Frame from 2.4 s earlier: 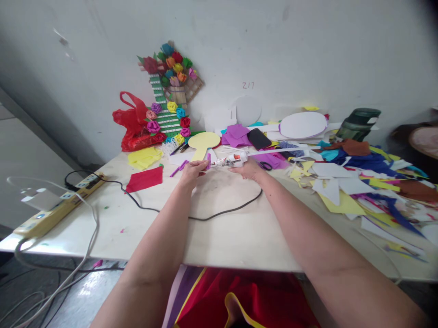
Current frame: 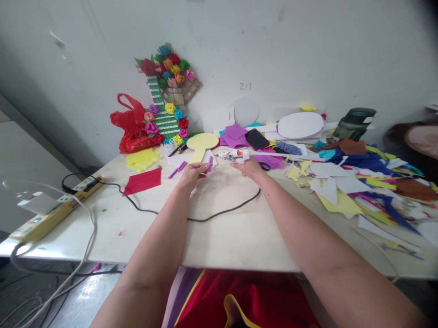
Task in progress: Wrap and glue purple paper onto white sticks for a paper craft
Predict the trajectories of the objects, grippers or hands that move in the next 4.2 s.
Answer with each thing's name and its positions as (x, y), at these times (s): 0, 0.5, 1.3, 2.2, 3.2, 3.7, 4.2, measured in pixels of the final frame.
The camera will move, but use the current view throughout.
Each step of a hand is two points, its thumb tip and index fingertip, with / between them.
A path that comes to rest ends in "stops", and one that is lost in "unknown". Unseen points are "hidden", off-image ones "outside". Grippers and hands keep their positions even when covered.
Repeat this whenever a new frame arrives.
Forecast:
white hot glue gun: (237, 156) (232, 163) (229, 161) hidden hidden hidden hidden
purple paper-wrapped stick: (210, 164) (208, 161) (214, 165) (218, 175) (221, 174) stops
left hand: (210, 165)/(208, 169) (206, 163)/(206, 165) (212, 167)/(212, 169) (218, 175)/(216, 177) (221, 177)/(219, 178) stops
right hand: (231, 164)/(233, 161) (235, 169)/(236, 162) (216, 165)/(213, 166) (218, 166)/(222, 172) (221, 170)/(225, 173) stops

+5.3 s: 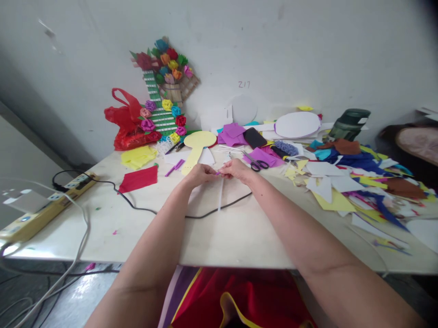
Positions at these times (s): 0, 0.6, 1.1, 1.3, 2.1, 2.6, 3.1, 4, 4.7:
purple paper-wrapped stick: (218, 172) (219, 170) (218, 171) (218, 171) (217, 169) (217, 166) stops
left hand: (219, 177)/(215, 178) (219, 175)/(214, 176) (219, 175)/(214, 175) (218, 175)/(214, 176) (206, 160)/(203, 162) (214, 164)/(210, 173) (211, 161)/(208, 169) (214, 164)/(211, 165) (215, 166)/(212, 165)
right hand: (219, 171)/(223, 174) (219, 164)/(221, 169) (217, 170)/(222, 172) (218, 169)/(223, 171) (219, 165)/(224, 168) (220, 162)/(223, 166) (220, 162)/(222, 164) (219, 160)/(219, 165) (219, 163)/(218, 162)

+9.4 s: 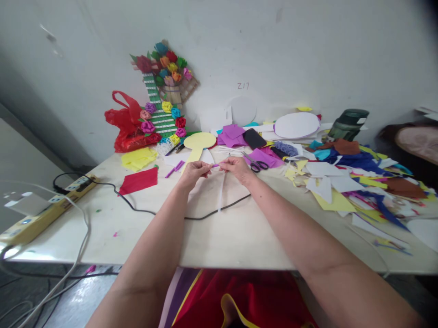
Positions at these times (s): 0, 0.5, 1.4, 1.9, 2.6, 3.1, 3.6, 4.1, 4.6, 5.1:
purple paper-wrapped stick: (215, 165) (216, 166) (215, 167) (177, 157) (173, 166) (170, 172) stops
left hand: (213, 166)/(210, 171) (216, 168)/(214, 168) (216, 167)/(215, 168) (175, 158)/(173, 158) (170, 161)/(169, 161) (207, 161)/(205, 167) (209, 159)/(217, 166) (207, 161)/(217, 166) (210, 160)/(224, 163) (206, 158)/(219, 160)
right hand: (219, 165)/(220, 167) (218, 166)/(219, 168) (217, 166)/(217, 166) (219, 163)/(221, 166) (218, 165)/(219, 167) (218, 163)/(221, 168) (220, 163)/(217, 161) (218, 163)/(217, 166) (223, 159)/(223, 163) (228, 155)/(227, 159)

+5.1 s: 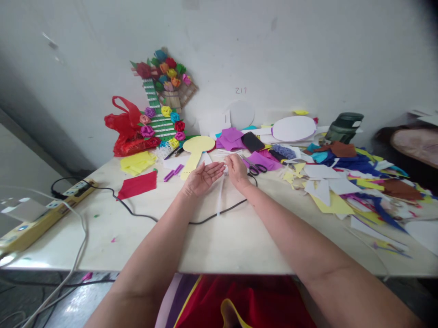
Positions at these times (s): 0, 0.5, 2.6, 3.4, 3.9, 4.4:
left hand: (205, 162)/(218, 163) (209, 167)/(211, 166) (213, 167)/(209, 164) (221, 168)/(215, 178) (222, 175)/(218, 177) (223, 178)/(219, 175)
right hand: (227, 158)/(226, 163) (224, 159)/(225, 167) (247, 148)/(240, 156) (267, 149)/(265, 154) (241, 167)/(243, 164) (236, 175)/(237, 171)

